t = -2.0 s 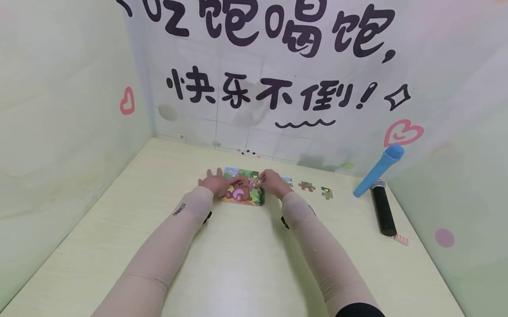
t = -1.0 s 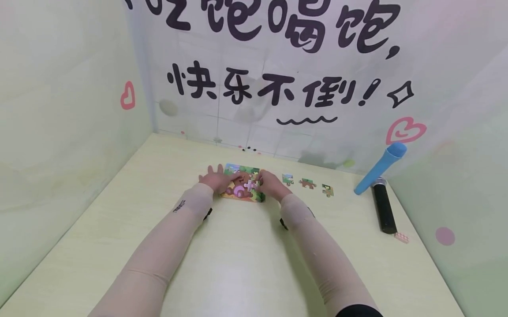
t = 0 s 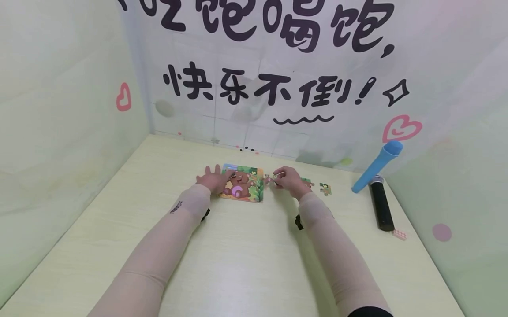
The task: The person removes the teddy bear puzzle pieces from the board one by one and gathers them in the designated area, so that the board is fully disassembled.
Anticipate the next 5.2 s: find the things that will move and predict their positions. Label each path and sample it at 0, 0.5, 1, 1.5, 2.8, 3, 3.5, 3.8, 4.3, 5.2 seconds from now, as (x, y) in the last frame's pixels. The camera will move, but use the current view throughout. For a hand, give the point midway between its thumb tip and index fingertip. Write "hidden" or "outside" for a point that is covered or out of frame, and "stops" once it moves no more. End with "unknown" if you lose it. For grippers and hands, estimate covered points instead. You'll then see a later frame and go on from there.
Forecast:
brown and green edge puzzle piece: (268, 180) (289, 184) (310, 188) (325, 198) (325, 202) stops
right hand: (275, 178) (296, 182) (319, 187) (332, 199) (333, 202) (333, 202) (318, 189) (300, 183) (270, 173) (249, 176)

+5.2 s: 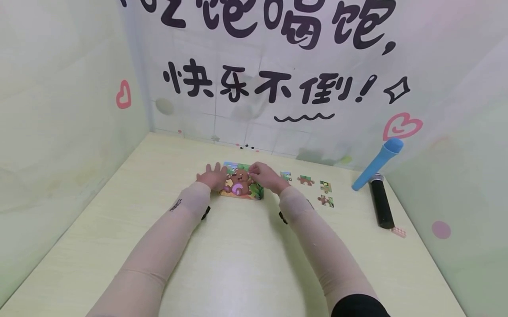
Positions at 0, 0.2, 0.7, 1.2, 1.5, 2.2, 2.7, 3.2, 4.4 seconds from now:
brown bear-face puzzle piece: (242, 178) (242, 178) (242, 178) (242, 178) (242, 179) (242, 177) (243, 176) (246, 178) (283, 181)
right hand: (249, 174) (247, 175) (249, 173) (248, 174) (245, 177) (244, 177) (245, 176) (250, 176) (287, 179)

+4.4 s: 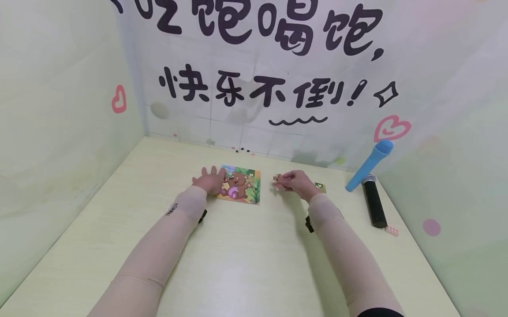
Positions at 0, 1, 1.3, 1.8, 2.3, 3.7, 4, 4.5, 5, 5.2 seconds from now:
brown bear-face puzzle piece: (279, 183) (301, 194) stops
right hand: (282, 181) (303, 194) (307, 192) (305, 186) (281, 179) (234, 180) (235, 181) (233, 176) stops

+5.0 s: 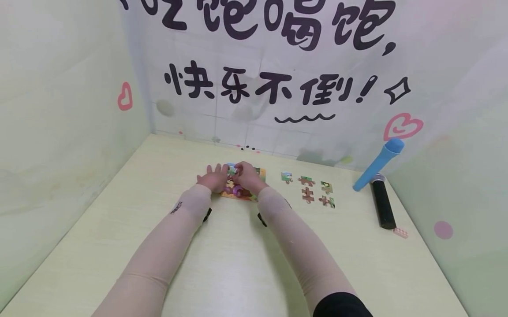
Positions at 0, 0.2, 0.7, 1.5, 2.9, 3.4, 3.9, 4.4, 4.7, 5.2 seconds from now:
brown and yellow edge puzzle piece: (232, 178) (232, 178) (237, 177) (259, 177) (287, 189) stops
left hand: (228, 177) (228, 176) (229, 176) (228, 176) (227, 176) (227, 176) (228, 177) (227, 174) (229, 177) (226, 190)
right hand: (234, 173) (235, 173) (244, 173) (265, 175) (293, 185) (291, 182) (272, 181) (257, 192) stops

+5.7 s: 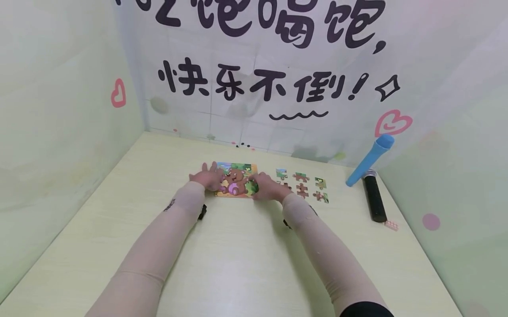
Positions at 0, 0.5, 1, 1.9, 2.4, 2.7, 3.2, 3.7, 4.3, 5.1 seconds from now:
green leafy corner puzzle piece: (251, 188) (251, 188) (251, 188) (251, 188) (252, 187) (252, 187) (251, 187) (252, 186) (268, 183) (319, 199)
right hand: (251, 190) (251, 183) (252, 184) (251, 183) (251, 182) (250, 182) (250, 181) (250, 180) (269, 179) (321, 196)

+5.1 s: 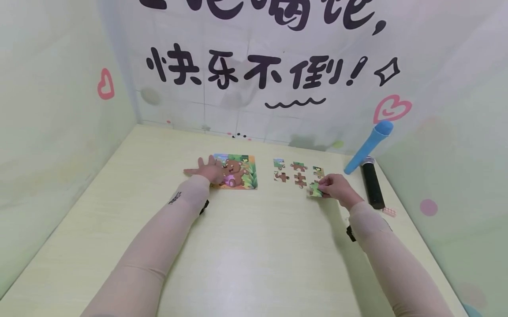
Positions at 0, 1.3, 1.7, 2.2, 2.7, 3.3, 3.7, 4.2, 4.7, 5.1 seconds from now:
green leafy corner puzzle piece: (317, 190) (321, 201) (321, 201) (321, 201) (321, 201) (321, 201) (321, 201) (321, 201) (321, 201) hidden
pink and brown puzzle piece: (232, 181) (232, 181) (232, 181) (232, 181) (232, 181) (231, 180) (232, 179) (244, 179) (262, 181) (280, 185)
right hand: (319, 187) (318, 189) (290, 180) (251, 177) (240, 175) (237, 174) (239, 175) (250, 176) (268, 177) (288, 181)

